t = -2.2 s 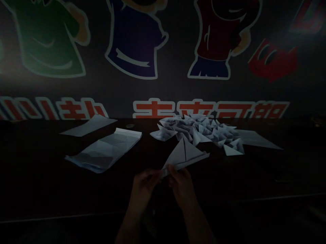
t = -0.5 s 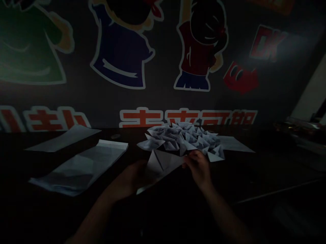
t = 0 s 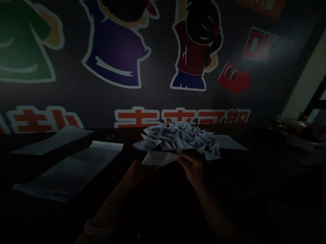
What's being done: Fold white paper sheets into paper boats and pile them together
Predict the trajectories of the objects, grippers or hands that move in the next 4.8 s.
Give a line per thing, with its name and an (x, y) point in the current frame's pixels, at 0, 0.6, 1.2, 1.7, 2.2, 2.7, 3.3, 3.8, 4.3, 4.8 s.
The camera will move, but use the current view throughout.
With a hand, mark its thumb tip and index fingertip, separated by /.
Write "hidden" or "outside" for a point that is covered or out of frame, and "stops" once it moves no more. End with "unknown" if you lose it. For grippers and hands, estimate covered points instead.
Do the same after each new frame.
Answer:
white folded paper boat: (159, 159) (158, 160) (150, 151) (153, 147) (155, 151) (158, 148) (162, 155) (170, 157) (160, 151) (157, 158)
left hand: (158, 168)/(155, 169) (154, 171)/(154, 166) (169, 157)/(167, 159) (168, 159)/(166, 163) (167, 164)/(167, 169) (167, 160)/(167, 163) (163, 157)/(163, 161) (166, 158)/(169, 158) (152, 155)/(156, 152) (145, 154)/(149, 152)
right hand: (179, 158)/(178, 154) (177, 160)/(176, 161) (176, 157)/(172, 161) (171, 162)/(171, 166) (171, 168)/(170, 172) (170, 166)/(168, 169) (171, 165)/(169, 164) (178, 158)/(178, 161) (160, 159)/(163, 147) (169, 162)/(164, 152)

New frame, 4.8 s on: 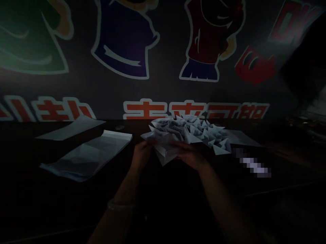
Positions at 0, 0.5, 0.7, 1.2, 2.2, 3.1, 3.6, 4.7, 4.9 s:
white folded paper boat: (165, 148) (166, 139) (167, 140) (169, 146) (168, 142) (167, 140) (168, 138) (169, 142) (170, 144)
left hand: (153, 144)/(157, 142) (168, 151)/(166, 152) (168, 151)/(160, 139) (157, 148)/(159, 141) (162, 143)/(161, 142) (162, 146)/(161, 143) (158, 144)/(158, 140) (168, 147)/(169, 147) (167, 146)/(169, 144)
right hand: (177, 153)/(172, 143) (174, 147)/(173, 139) (176, 147)/(175, 139) (179, 151)/(177, 141) (175, 148)/(173, 144) (177, 145)/(175, 149) (178, 146)/(176, 145) (174, 148)/(177, 151) (173, 149)/(176, 152)

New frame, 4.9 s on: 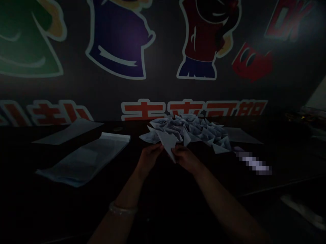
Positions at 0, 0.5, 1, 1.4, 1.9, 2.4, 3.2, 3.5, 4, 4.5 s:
white folded paper boat: (169, 144) (169, 144) (163, 145) (166, 148) (165, 150) (166, 148) (174, 153) (167, 163) stops
left hand: (165, 147)/(168, 145) (165, 146)/(168, 144) (162, 148)/(163, 151) (161, 149)/(163, 141) (156, 152)/(164, 144) (168, 151)/(169, 150) (177, 161)/(176, 161) (167, 151)/(169, 150) (167, 150)/(169, 148) (167, 151)/(169, 152)
right hand: (172, 150)/(175, 152) (172, 151)/(176, 153) (169, 151)/(170, 146) (170, 149)/(168, 139) (173, 155)/(164, 142) (171, 157)/(166, 144) (176, 144)/(178, 135) (166, 155)/(167, 143) (168, 151)/(166, 147) (168, 153)/(165, 149)

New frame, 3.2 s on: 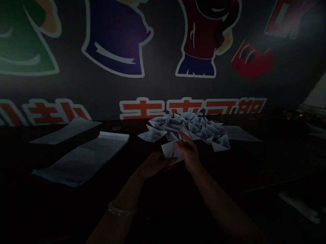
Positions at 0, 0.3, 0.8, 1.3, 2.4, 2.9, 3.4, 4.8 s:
white folded paper boat: (173, 152) (166, 162) (168, 158) (168, 161) (163, 143) (164, 140) (153, 144) (165, 145)
left hand: (176, 160)/(175, 159) (166, 149)/(168, 149) (166, 149)/(168, 147) (166, 150)/(168, 151) (142, 139)/(143, 141) (166, 155)/(165, 139) (150, 139)/(148, 138) (160, 145)/(161, 152)
right hand: (175, 143)/(177, 133) (165, 154)/(165, 142) (167, 150)/(165, 145) (167, 152)/(164, 148) (186, 138)/(186, 139) (182, 139)/(179, 140) (178, 140)/(177, 141) (172, 143)/(173, 147)

